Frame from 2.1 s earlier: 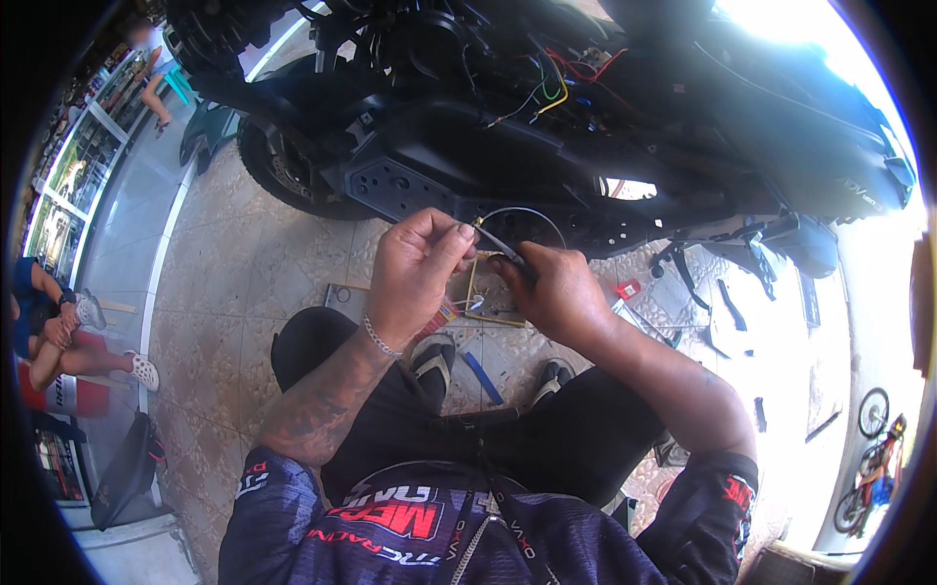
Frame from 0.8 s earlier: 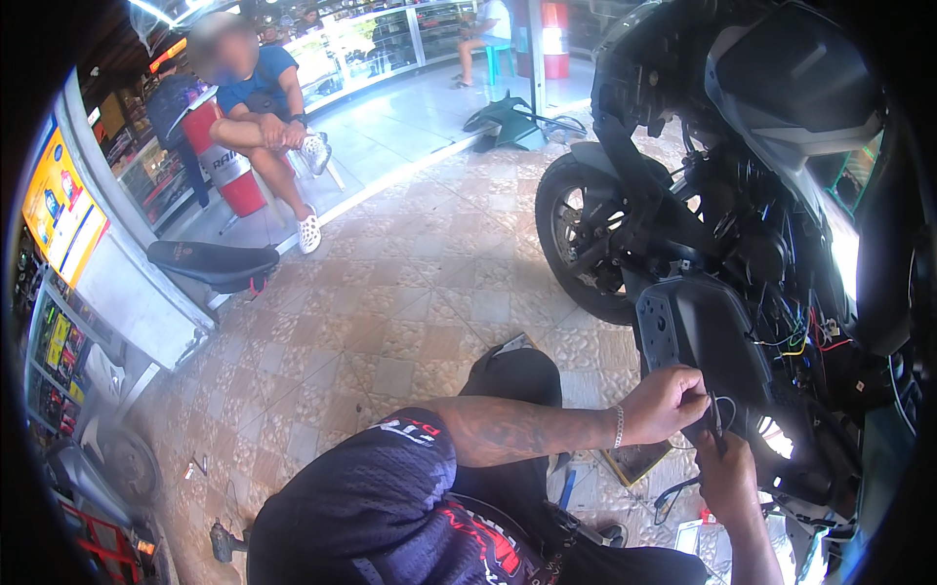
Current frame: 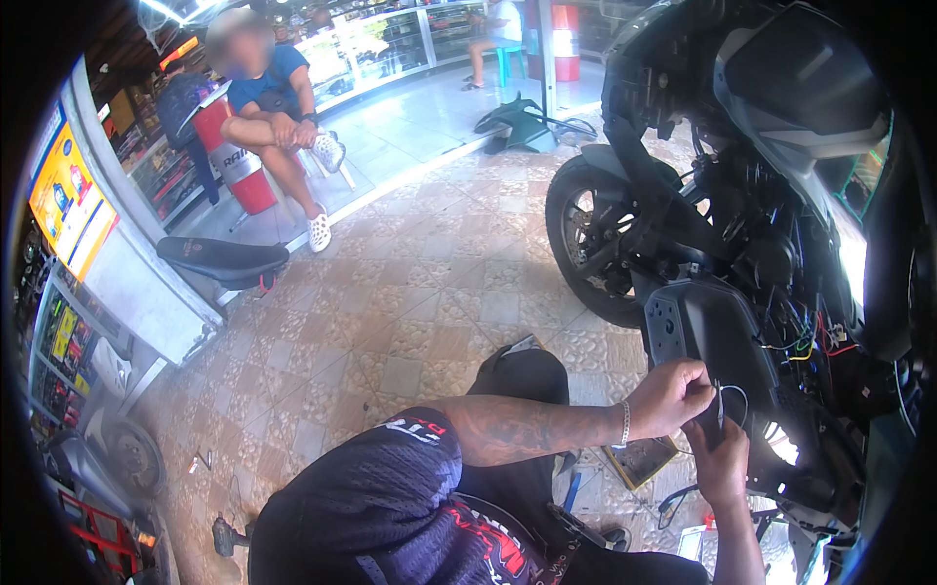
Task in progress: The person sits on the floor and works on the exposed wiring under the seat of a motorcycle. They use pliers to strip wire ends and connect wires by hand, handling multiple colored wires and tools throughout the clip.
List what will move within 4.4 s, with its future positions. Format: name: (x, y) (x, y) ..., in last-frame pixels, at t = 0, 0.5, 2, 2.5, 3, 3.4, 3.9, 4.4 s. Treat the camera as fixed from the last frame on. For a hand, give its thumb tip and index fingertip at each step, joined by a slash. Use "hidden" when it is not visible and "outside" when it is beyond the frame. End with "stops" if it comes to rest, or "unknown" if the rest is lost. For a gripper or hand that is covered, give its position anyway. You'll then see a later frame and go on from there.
dark needle-nose pliers: (719, 417) (717, 398) (717, 414) stops
thin gray wire: (741, 392) (738, 373) (740, 400) stops
right hand: (694, 426)/(702, 423) (690, 402)/(700, 397) (686, 427)/(694, 412) (686, 425)/(694, 414) (689, 424)/(694, 416) (686, 427)/(696, 415) (698, 423)/(704, 425) (691, 426)/(696, 417)

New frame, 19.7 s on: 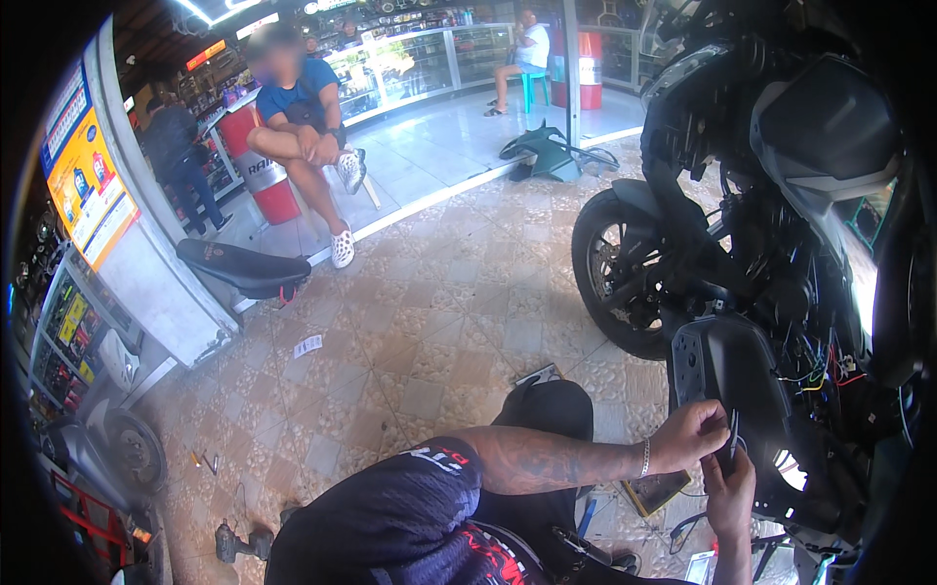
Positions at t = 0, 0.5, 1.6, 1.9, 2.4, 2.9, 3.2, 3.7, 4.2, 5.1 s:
dark needle-nose pliers: (731, 446) (732, 446) (733, 448) (729, 449) (748, 527) outside outside hidden hidden hidden
thin gray wire: (744, 442) (747, 441) (749, 444) (749, 445) (732, 459) (718, 469) (725, 473) (710, 488) (717, 517) (750, 444)
left hand: (725, 433)/(718, 434) (728, 434)/(722, 433) (728, 435)/(725, 434) (726, 434)/(722, 435) (696, 402)/(698, 401) (724, 425)/(716, 432) (726, 441)/(719, 448) (713, 452)/(713, 454) (713, 510)/(703, 505) (735, 419)/(729, 421)
right hand: (709, 454)/(713, 459) (712, 453)/(718, 454) (710, 457)/(720, 451) (704, 463)/(717, 447) (732, 536)/(735, 530) outside outside outside outside (704, 494)/(690, 507)

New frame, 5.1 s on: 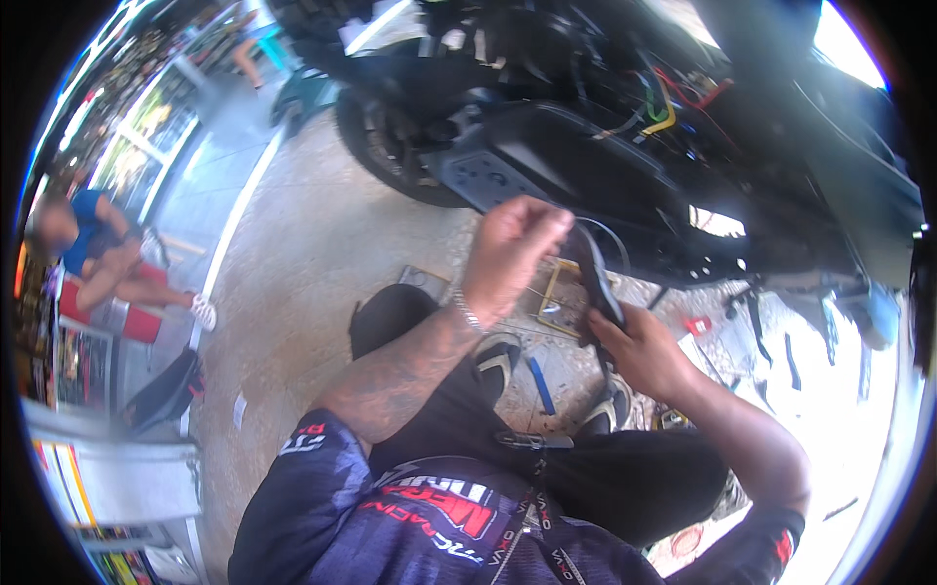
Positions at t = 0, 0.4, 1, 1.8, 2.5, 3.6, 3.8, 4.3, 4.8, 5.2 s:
thin gray wire: (609, 233) (590, 213) (571, 191) (577, 217) (583, 214) (587, 216) stops
silver-jawed crimping pliers: (597, 284) (568, 266) (552, 236) (560, 243) (580, 234) stops
left hand: (563, 217)/(562, 222) (543, 199)/(543, 210) (519, 196)/(520, 205) (532, 208)/(529, 221) (544, 211)/(546, 216) (546, 218)/(545, 223) stops
right hand: (593, 316)/(596, 333) (559, 299)/(557, 289) (540, 264)/(547, 255) (559, 272)/(566, 255) (571, 270)/(573, 257) (573, 270)/(569, 254) (573, 268)/(569, 250) (571, 269)/(565, 260) stops

